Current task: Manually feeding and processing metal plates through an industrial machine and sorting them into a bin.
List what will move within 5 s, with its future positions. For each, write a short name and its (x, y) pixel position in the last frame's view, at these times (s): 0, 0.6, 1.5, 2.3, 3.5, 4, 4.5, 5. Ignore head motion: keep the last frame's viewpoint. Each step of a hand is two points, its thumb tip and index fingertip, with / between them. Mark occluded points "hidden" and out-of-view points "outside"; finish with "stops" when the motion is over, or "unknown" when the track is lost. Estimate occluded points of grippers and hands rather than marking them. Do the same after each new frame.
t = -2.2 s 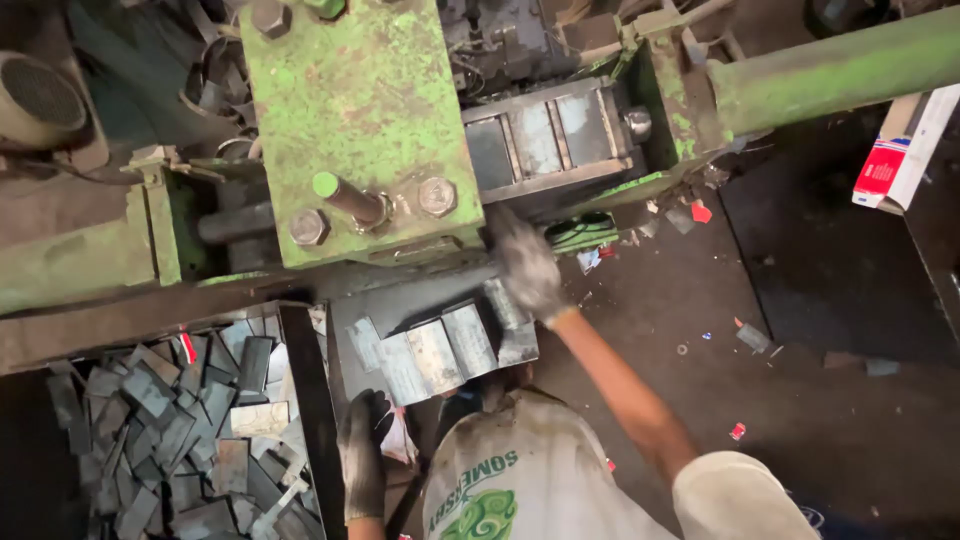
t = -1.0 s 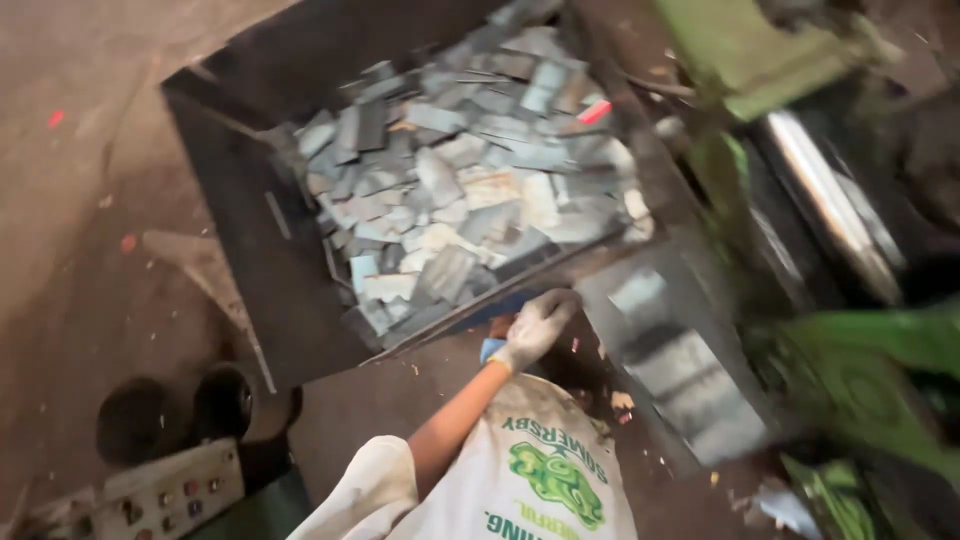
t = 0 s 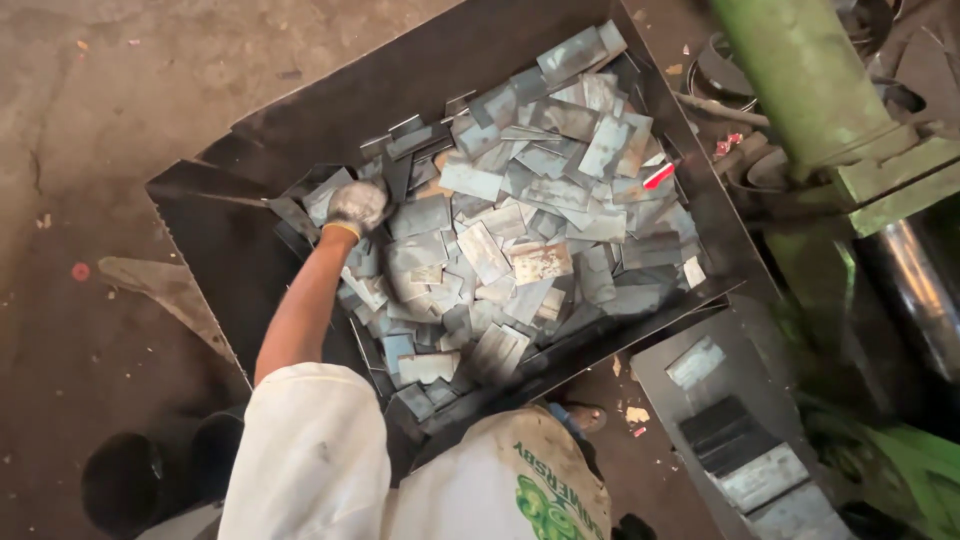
rectangular steel plate: hidden hidden hidden outside hidden (785, 474) stops
rectangular steel plate: hidden hidden hidden hidden outside (903, 537) (892, 535) (880, 532)
rectangular steel plate: (781, 373) (781, 373) (781, 373) (781, 373) (781, 373) (781, 373) (781, 373) outside
blue-grey steel plate: hidden (585, 326) (755, 469) (730, 359) outside stops
blue-grey steel plate: hidden hidden hidden hidden hidden (799, 363) outside outside
left hand: (376, 196)/(372, 191) (564, 340)/(562, 327) (762, 426)/(810, 460) (770, 326)/(773, 356) (863, 343)/(850, 345) (842, 345)/(829, 358) outside (736, 347)/(738, 366)
right hand: (661, 522)/(649, 516) (626, 391)/(631, 363) outside/(846, 530) outside outside (875, 538)/(888, 519) (863, 476)/(891, 480) (945, 396)/outside

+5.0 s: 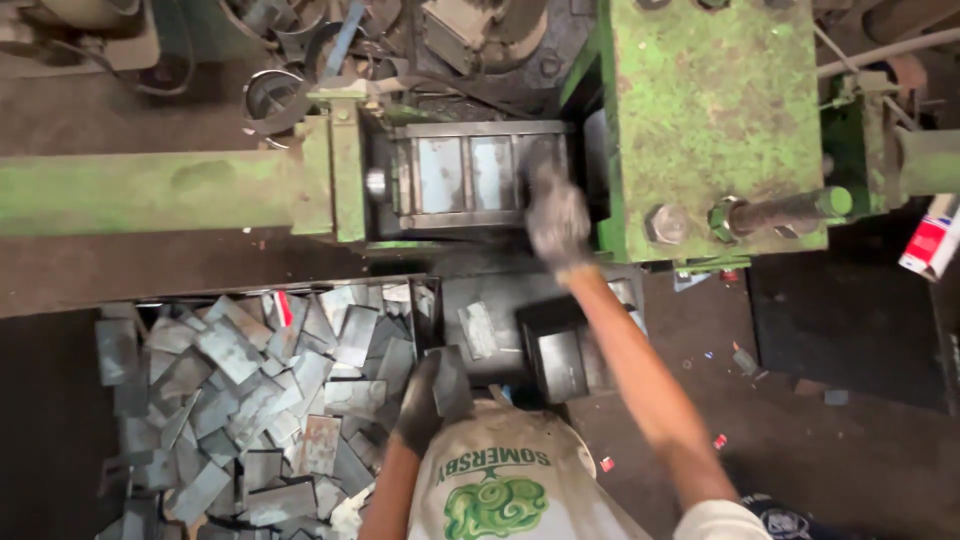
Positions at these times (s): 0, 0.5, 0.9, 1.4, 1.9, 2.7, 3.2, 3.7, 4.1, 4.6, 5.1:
rectangular steel plate: (542, 168) (628, 341) (610, 354) stops
blue-grey steel plate: (450, 381) (496, 246) (531, 169) (523, 153) (472, 160) hidden hidden hidden hidden hidden hidden
steel plate with white markings: hidden hidden hidden hidden hidden hidden hidden hidden (114, 513) (113, 507) (260, 467)
left hand: (433, 354)/(454, 354) (484, 231)/(501, 221) (540, 189)/(518, 152) (534, 239)/(538, 191) (488, 474)/(474, 458) (383, 464)/(381, 443) (134, 503)/(80, 526) (101, 535)/(104, 531) (145, 512)/(96, 516) (104, 507)/(109, 519) (203, 474)/(240, 431)
right hand: (537, 208)/(535, 181) (634, 342)/(649, 317) (649, 361)/(664, 336) (679, 366)/(683, 344) (700, 277)/(697, 281) (561, 336)/(568, 308) unknown

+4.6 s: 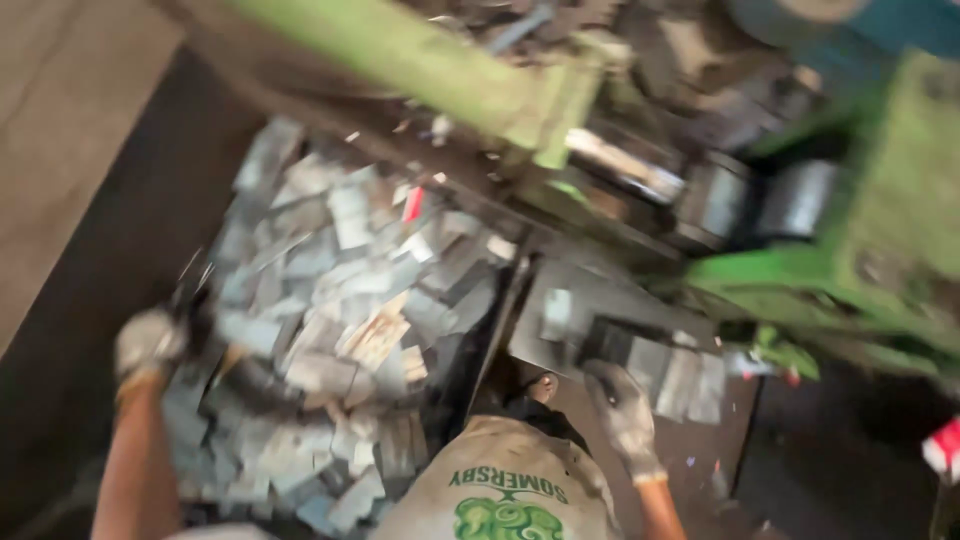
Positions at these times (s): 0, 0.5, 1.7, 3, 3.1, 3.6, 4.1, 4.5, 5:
blue-grey steel plate: (710, 195) (710, 195) (710, 195) (710, 195) (710, 195) (811, 259) (905, 320) outside (756, 414)
blue-grey steel plate: hidden hidden (784, 372) (737, 411) stops
steel plate with white markings: (187, 318) (462, 345) (593, 465) (924, 331) hidden hidden hidden hidden outside
grey steel plate: hidden hidden hidden (534, 449) (530, 450) (582, 428) (563, 435) (532, 442) (627, 415)
left hand: (184, 312)/(176, 327) (397, 306)/(439, 288) (528, 418)/(560, 425) (520, 429)/(536, 416) (516, 427)/(534, 415) (597, 398)/(606, 387) (562, 402)/(579, 401) (514, 416)/(536, 410) (675, 413)/(661, 382)
right hand: (592, 377)/(592, 361) (638, 399)/(635, 383) (801, 381)/(792, 363) (823, 304)/(847, 287) (834, 322)/(863, 304) (851, 295)/(851, 289) (817, 292)/(847, 285) (935, 335)/(928, 310) (720, 416)/(711, 400)

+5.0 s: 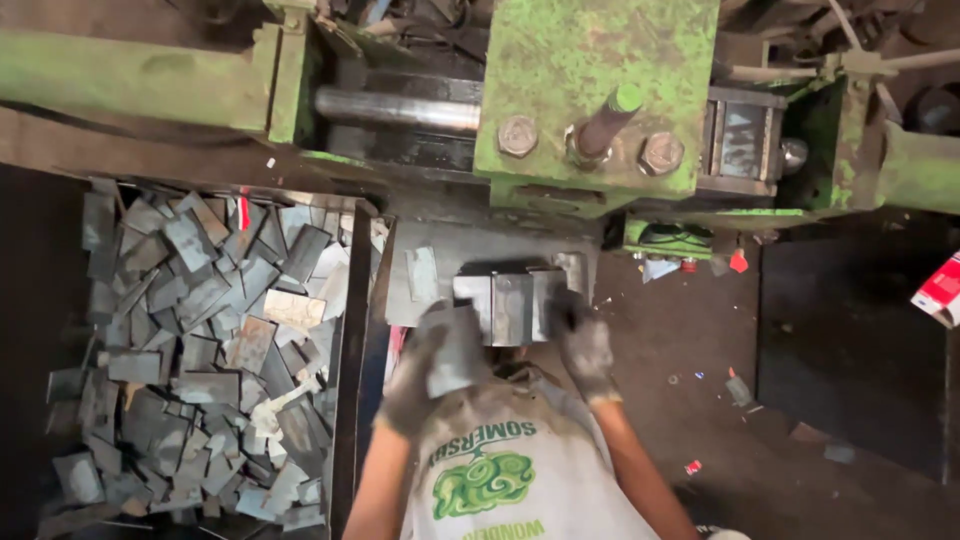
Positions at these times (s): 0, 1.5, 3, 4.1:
blue-grey steel plate: hidden (672, 150) (477, 305) (477, 305)
blue-grey steel plate: (550, 305) (495, 307) (495, 307) hidden
grey steel plate: (454, 348) hidden (657, 120) hidden
grey steel plate: hidden (399, 330) (613, 117) hidden
left hand: (438, 333)/(444, 307) (406, 331)/(408, 311) (419, 366)/(407, 350) (478, 302)/(445, 272)
right hand: (547, 317)/(549, 303) (652, 175)/(667, 162) (609, 161)/(607, 117) (564, 271)/(563, 253)

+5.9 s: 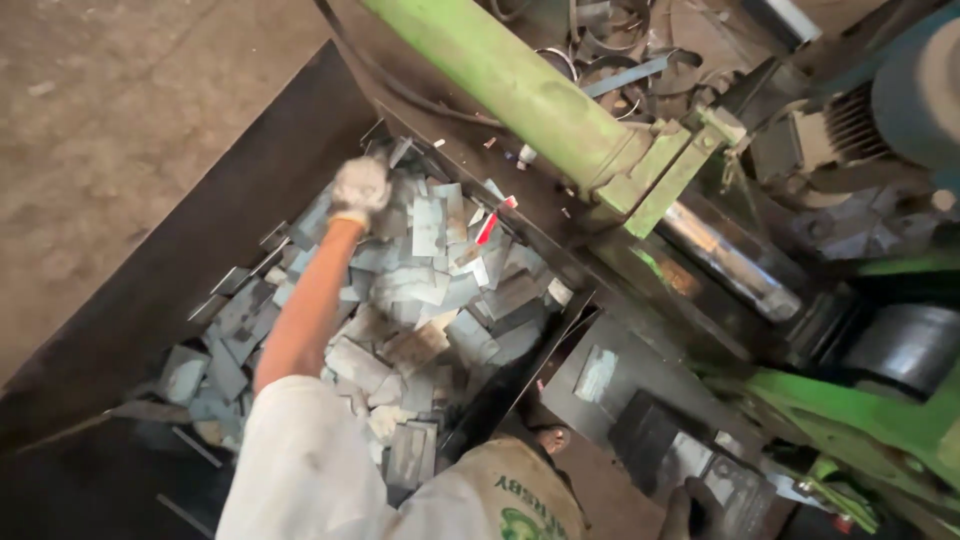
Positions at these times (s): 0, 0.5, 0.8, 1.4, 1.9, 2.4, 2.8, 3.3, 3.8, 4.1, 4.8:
steel plate with white markings: (891, 318) (891, 318) (891, 318) (891, 318) (891, 318) (891, 318) (891, 318) (891, 318) (891, 318) (891, 318) (826, 317)
grey steel plate: (696, 293) (696, 293) (696, 293) (696, 293) (696, 293) (696, 293) (696, 293) (834, 284) (776, 442) (757, 492) (752, 486)
grey steel plate: hidden hidden hidden (907, 351) (827, 295) (747, 431) (741, 466) (737, 469) stops
grey steel plate: hidden (531, 359) (647, 435) (662, 395) (620, 395) (589, 389) (755, 305) (796, 252) stops
grey steel plate: hidden hidden hidden hidden hidden hidden hidden (706, 303) (623, 381) (766, 299) (827, 280)
rust-stained steel plate: hidden (462, 268) (555, 326) (592, 353) hidden hidden hidden hidden hidden hidden (584, 404)
left hand: (382, 170)/(377, 161) (460, 315)/(470, 312) (573, 376)/(574, 375) (622, 340)/(664, 334) (605, 351)/(642, 383) (586, 348)/(595, 357) (767, 282)/(747, 264) (724, 290)/(716, 280) (624, 354)/(631, 363) (799, 279)/(788, 275) (612, 373)/(632, 399)
right hand: (674, 520)/(682, 510) (567, 406)/(565, 364) (664, 458)/(659, 421) (715, 441)/(717, 413) (782, 283)/(828, 281) (757, 462)/(755, 459) (683, 464)/(728, 455) (763, 283)/(810, 271) (782, 459)/(784, 436) (737, 494)/(769, 488) (802, 318)/(828, 301)

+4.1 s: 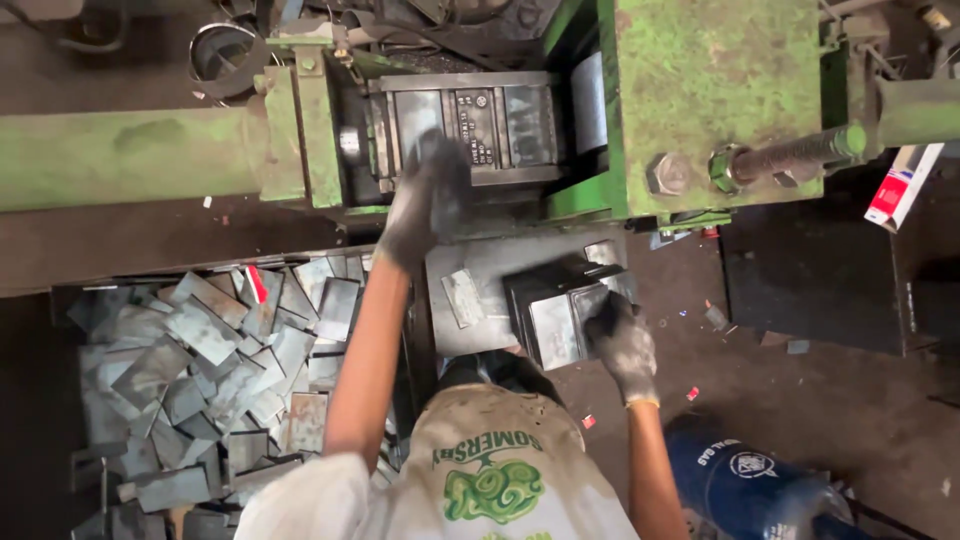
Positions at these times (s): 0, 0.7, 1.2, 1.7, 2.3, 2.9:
steel plate with white markings: (526, 125) (534, 128) (640, 282) (605, 299) stops
grey steel plate: (447, 183) (472, 123) stops
rust-stained steel plate: hidden (444, 355) (452, 253) (504, 104) (504, 101) (455, 119)
left hand: (442, 151)/(451, 141) (422, 330)/(453, 334) (419, 234)/(432, 217) (496, 126)/(501, 95) (521, 193)/(528, 132) (504, 437)/(485, 413)
right hand: (589, 323)/(612, 293) (530, 137)/(539, 100) (646, 285)/(653, 262) (629, 294)/(646, 271) (670, 303)/(668, 281) (681, 262)/(679, 253)

